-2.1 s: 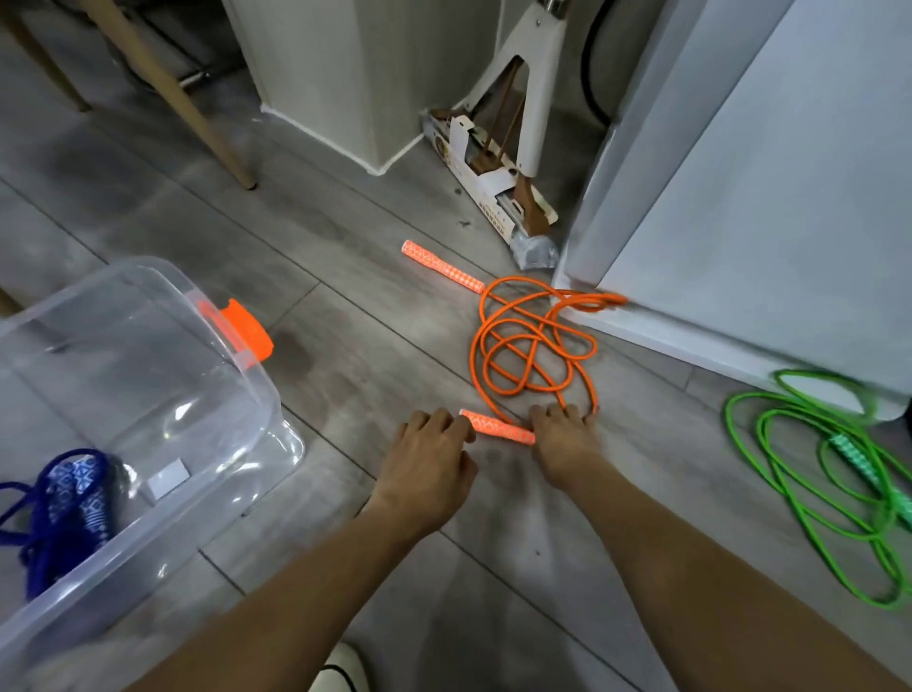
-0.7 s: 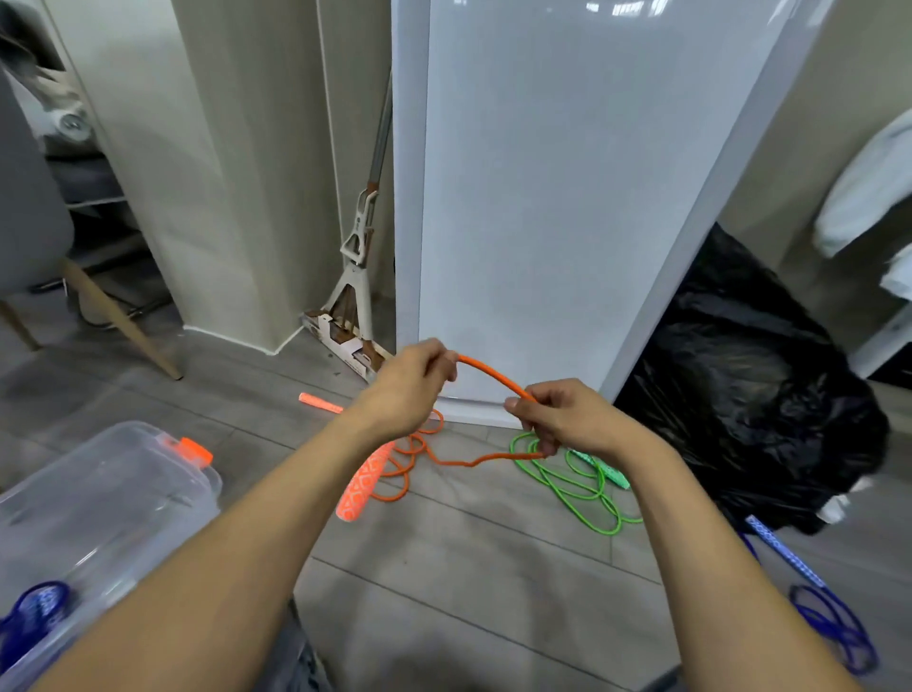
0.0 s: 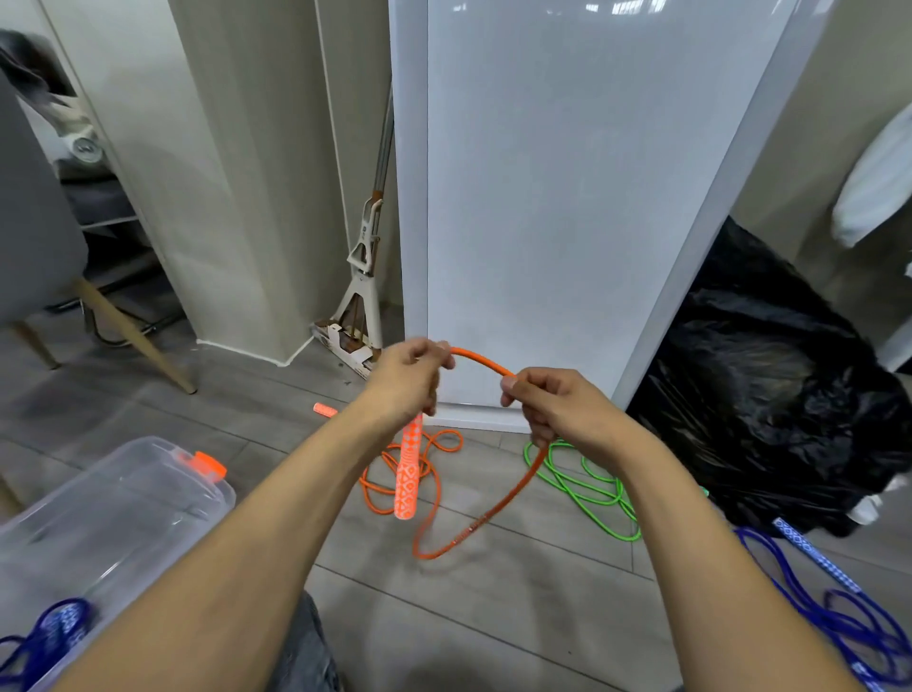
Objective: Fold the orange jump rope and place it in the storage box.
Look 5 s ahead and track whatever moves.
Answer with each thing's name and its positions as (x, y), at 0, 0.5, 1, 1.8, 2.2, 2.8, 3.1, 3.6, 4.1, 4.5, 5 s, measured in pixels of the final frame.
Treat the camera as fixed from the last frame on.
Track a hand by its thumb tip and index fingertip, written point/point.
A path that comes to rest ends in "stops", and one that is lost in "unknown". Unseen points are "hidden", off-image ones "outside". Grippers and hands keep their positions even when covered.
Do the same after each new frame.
orange jump rope: (415, 457) (425, 440) (472, 441) (439, 437) (450, 425) (484, 439) (476, 441) (401, 434) (395, 421) (455, 420) (480, 414)
left hand: (428, 342)/(438, 363) (439, 369)/(458, 380) (478, 374)/(493, 378) (363, 344)/(366, 338) (427, 342)/(438, 354) (493, 375)/(500, 394) (496, 382)/(503, 394) (391, 329)/(400, 347) (337, 309)/(352, 324) (439, 348)/(448, 355) (475, 364)/(490, 378)
right hand: (508, 382)/(510, 405) (561, 356)/(528, 364) (490, 366)/(488, 376) (519, 436)/(519, 467) (540, 383)/(536, 405) (503, 370)/(499, 393) (497, 367)/(497, 391) (524, 378)/(538, 416) (582, 337)/(596, 357) (553, 343)/(533, 348) (484, 377)/(487, 391)

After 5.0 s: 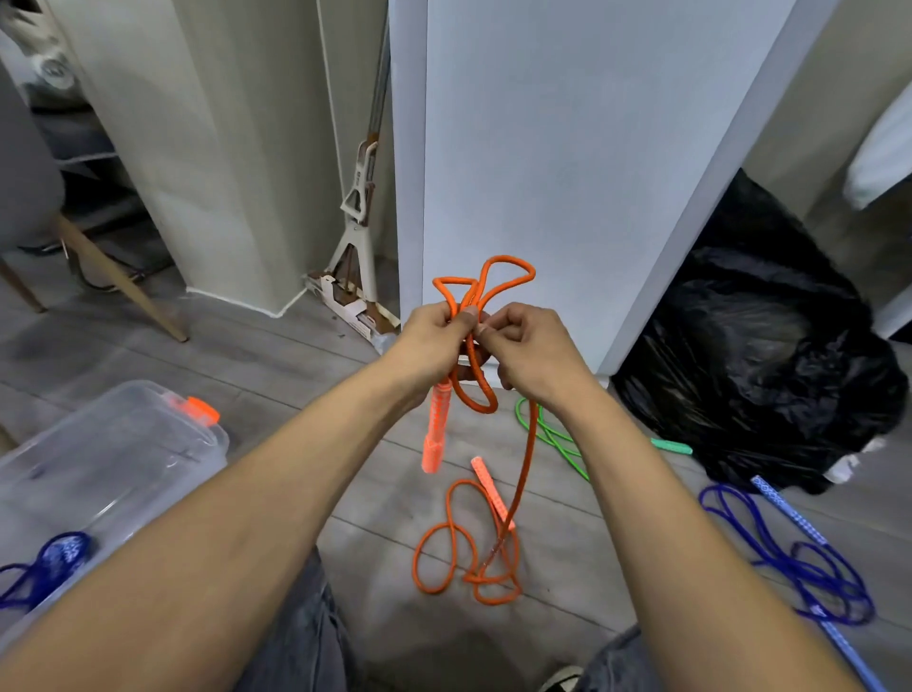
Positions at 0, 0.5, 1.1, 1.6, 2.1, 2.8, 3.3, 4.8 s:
orange jump rope: (473, 364) (409, 325) (428, 278) (475, 324) (469, 323) (419, 292) (460, 347) (450, 298)
left hand: (469, 309)/(484, 324) (372, 286)/(375, 278) (431, 275)/(441, 282) (488, 320)/(494, 332) (475, 326)/(467, 345) (426, 299)/(433, 305) (457, 315)/(473, 323) (463, 302)/(468, 306)
right hand: (478, 322)/(480, 336) (485, 358)/(500, 391) (516, 306)/(508, 324) (494, 314)/(494, 331) (503, 328)/(523, 355) (539, 310)/(512, 299) (483, 325)/(478, 322) (509, 326)/(496, 339)

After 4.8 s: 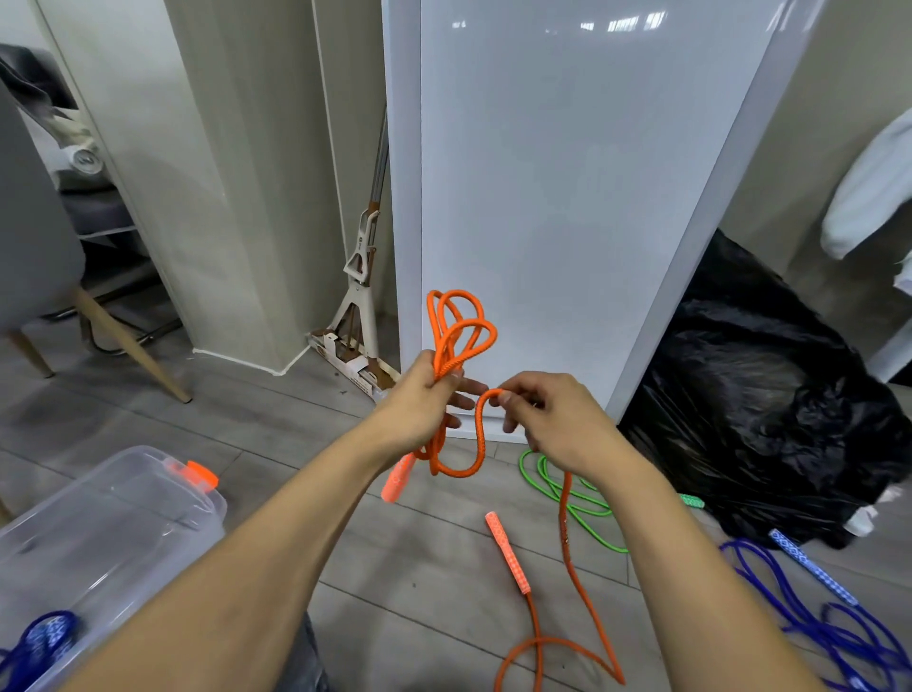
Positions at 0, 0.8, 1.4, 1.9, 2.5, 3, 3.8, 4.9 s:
orange jump rope: (446, 364) (440, 386) (423, 393) (451, 402) (393, 374) (393, 341) (474, 386) (452, 395)
left hand: (459, 367)/(463, 370) (440, 383)/(447, 379) (419, 367)/(427, 372) (451, 378)/(460, 385) (379, 342)/(383, 346) (409, 341)/(412, 343) (478, 392)/(476, 400) (467, 366)/(475, 382)
right hand: (504, 390)/(491, 403) (497, 387)/(505, 409) (530, 378)/(521, 365) (474, 392)/(463, 389) (477, 424)/(466, 452) (541, 377)/(526, 401) (494, 386)/(495, 406) (482, 399)/(473, 393)

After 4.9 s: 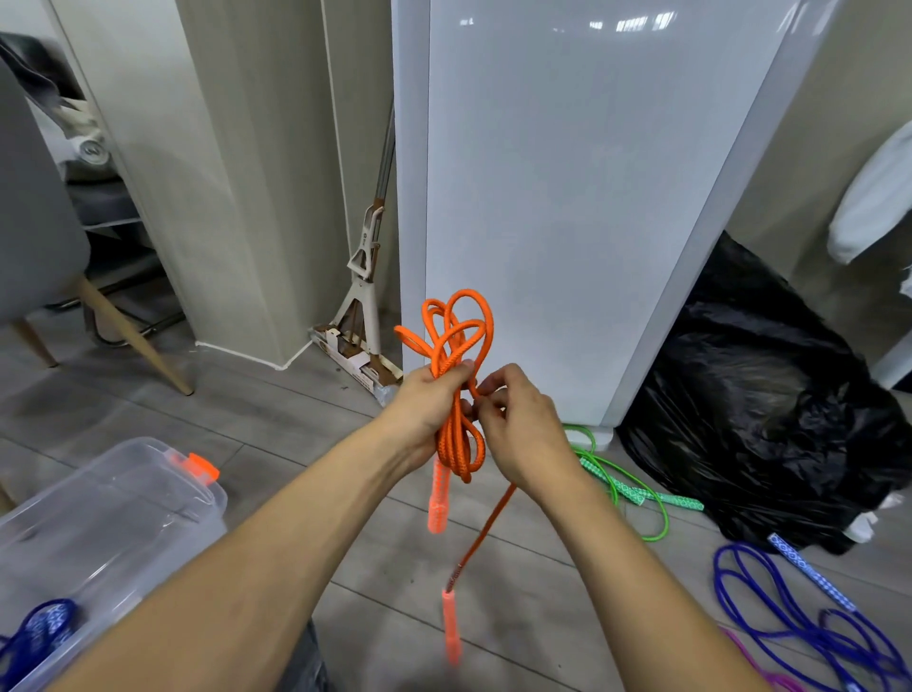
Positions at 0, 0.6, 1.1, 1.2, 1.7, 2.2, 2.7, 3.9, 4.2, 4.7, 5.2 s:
orange jump rope: (455, 392) (430, 393) (451, 416) (471, 444) (508, 393) (443, 376) (477, 456) (428, 349) (432, 347) (449, 350) (452, 351)
left hand: (470, 363)/(478, 379) (440, 370)/(441, 377) (443, 424)/(441, 434) (450, 452)/(450, 457) (484, 383)/(500, 404) (446, 365)/(432, 382) (475, 462)/(480, 447) (432, 346)/(443, 352) (432, 343)/(448, 352) (448, 348)/(461, 343) (456, 349)/(452, 335)
right hand: (484, 397)/(476, 391) (457, 413)/(467, 425) (518, 412)/(526, 416) (518, 406)/(530, 401) (542, 403)/(530, 400) (493, 422)/(478, 439) (515, 399)/(517, 400) (577, 368)/(565, 381) (591, 353)/(584, 375) (578, 364)/(580, 365) (567, 364)/(564, 370)

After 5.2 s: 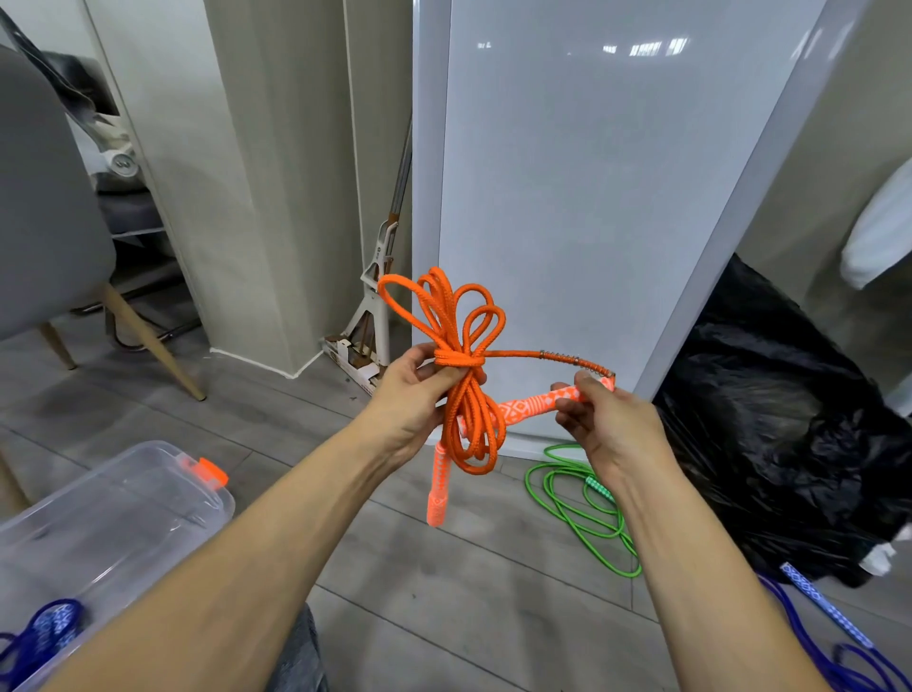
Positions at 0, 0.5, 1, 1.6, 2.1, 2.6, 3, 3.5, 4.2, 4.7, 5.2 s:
orange jump rope: (462, 365) (480, 377) (444, 366) (422, 363) (376, 404) (346, 414) (398, 416) (448, 413) (217, 481) (104, 534) (118, 607)
left hand: (465, 364)/(461, 350) (483, 372)/(477, 358) (446, 360)/(444, 353) (410, 353)/(421, 351) (349, 376)/(336, 382) (315, 371)/(297, 377) (405, 372)/(404, 351) (445, 476)/(447, 402) (197, 520)/(199, 475) (95, 534)/(101, 518) (132, 610)/(170, 577)
right hand: (575, 381)/(572, 388) (520, 399)/(506, 416) (460, 440)/(478, 422) (421, 457)/(427, 456) (422, 490)/(443, 493) (484, 508)/(488, 508) (552, 488)/(542, 465) (476, 467)/(463, 431) (244, 509)/(213, 451) (124, 552)/(121, 520) (152, 530)/(169, 527)

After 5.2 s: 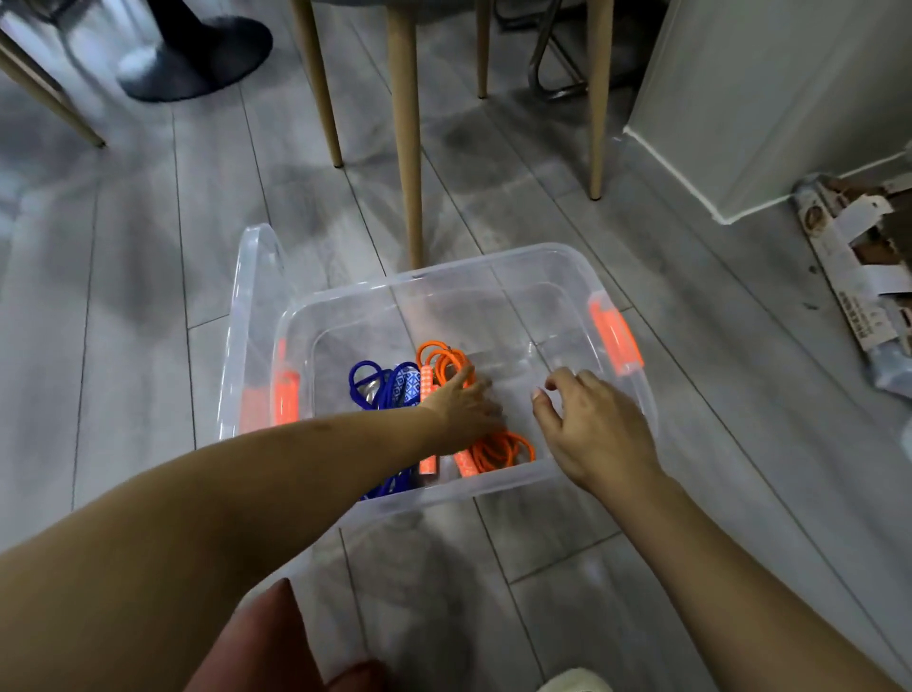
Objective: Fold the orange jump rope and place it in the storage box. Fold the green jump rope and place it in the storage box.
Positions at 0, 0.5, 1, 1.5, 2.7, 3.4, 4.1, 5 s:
orange jump rope: (459, 414) (433, 396) (432, 393) (432, 393) hidden hidden hidden hidden
left hand: (471, 430)/(509, 417) (435, 464)/(449, 443) (541, 423)/(559, 390) outside outside outside outside outside
right hand: (541, 389)/(551, 387) (545, 392)/(553, 393) (610, 425)/(616, 371) outside outside outside outside outside

